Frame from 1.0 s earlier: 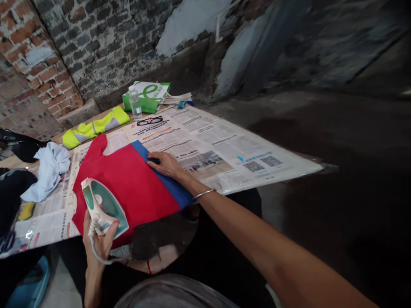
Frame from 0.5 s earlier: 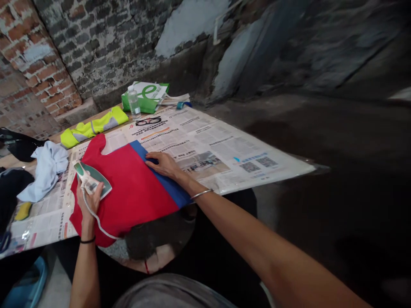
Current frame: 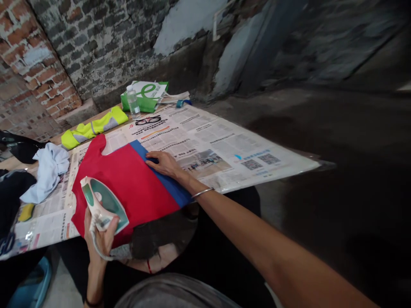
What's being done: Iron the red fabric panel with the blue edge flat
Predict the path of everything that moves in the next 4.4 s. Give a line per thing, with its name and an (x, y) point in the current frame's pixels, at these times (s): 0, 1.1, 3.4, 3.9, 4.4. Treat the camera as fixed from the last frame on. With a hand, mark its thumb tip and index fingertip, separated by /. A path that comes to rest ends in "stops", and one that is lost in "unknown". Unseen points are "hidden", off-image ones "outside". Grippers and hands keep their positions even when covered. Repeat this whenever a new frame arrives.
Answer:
white and teal clothes iron: (103, 206) (103, 206) (103, 205) (96, 184) (105, 206)
left hand: (111, 215)/(99, 205) (111, 216)/(99, 204) (111, 214)/(99, 204) (103, 187)/(91, 182) (114, 217)/(101, 206)

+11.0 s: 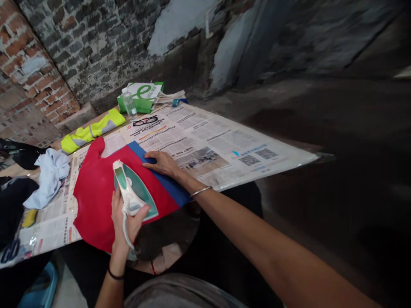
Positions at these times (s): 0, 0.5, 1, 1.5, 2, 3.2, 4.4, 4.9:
white and teal clothes iron: (134, 192) (136, 176) (132, 182) (126, 183) (123, 180) (123, 186) (131, 192) (136, 178)
left hand: (144, 205)/(129, 188) (148, 186)/(135, 170) (140, 192)/(131, 179) (134, 194)/(122, 180) (131, 188)/(122, 177) (131, 197)/(121, 185) (141, 205)/(128, 190) (147, 191)/(134, 173)

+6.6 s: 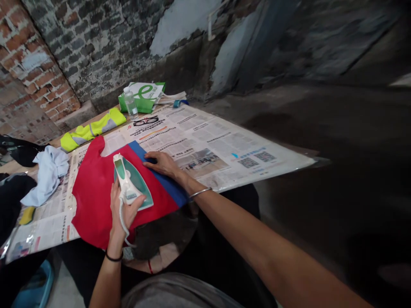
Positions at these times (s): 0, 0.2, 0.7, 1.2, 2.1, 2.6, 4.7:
white and teal clothes iron: (129, 196) (129, 200) (118, 178) (120, 185) (123, 174) (131, 195) (134, 180)

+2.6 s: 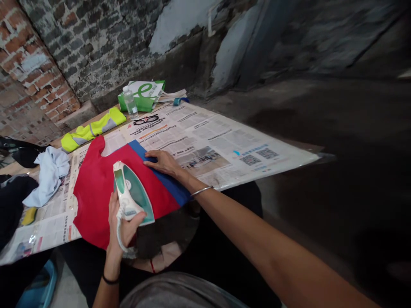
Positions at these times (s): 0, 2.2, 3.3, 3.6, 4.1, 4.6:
white and teal clothes iron: (132, 194) (134, 179) (132, 198) (132, 203) (127, 181) (128, 190)
left hand: (141, 211)/(126, 191) (146, 195)/(131, 176) unknown

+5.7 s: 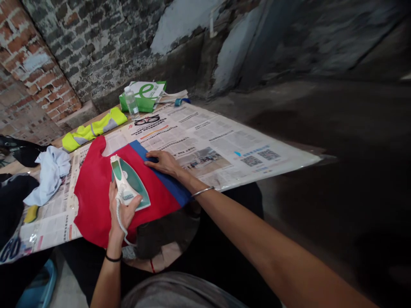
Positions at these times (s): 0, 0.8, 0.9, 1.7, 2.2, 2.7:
white and teal clothes iron: hidden (137, 179) (136, 175) (145, 201) (137, 175) (137, 202)

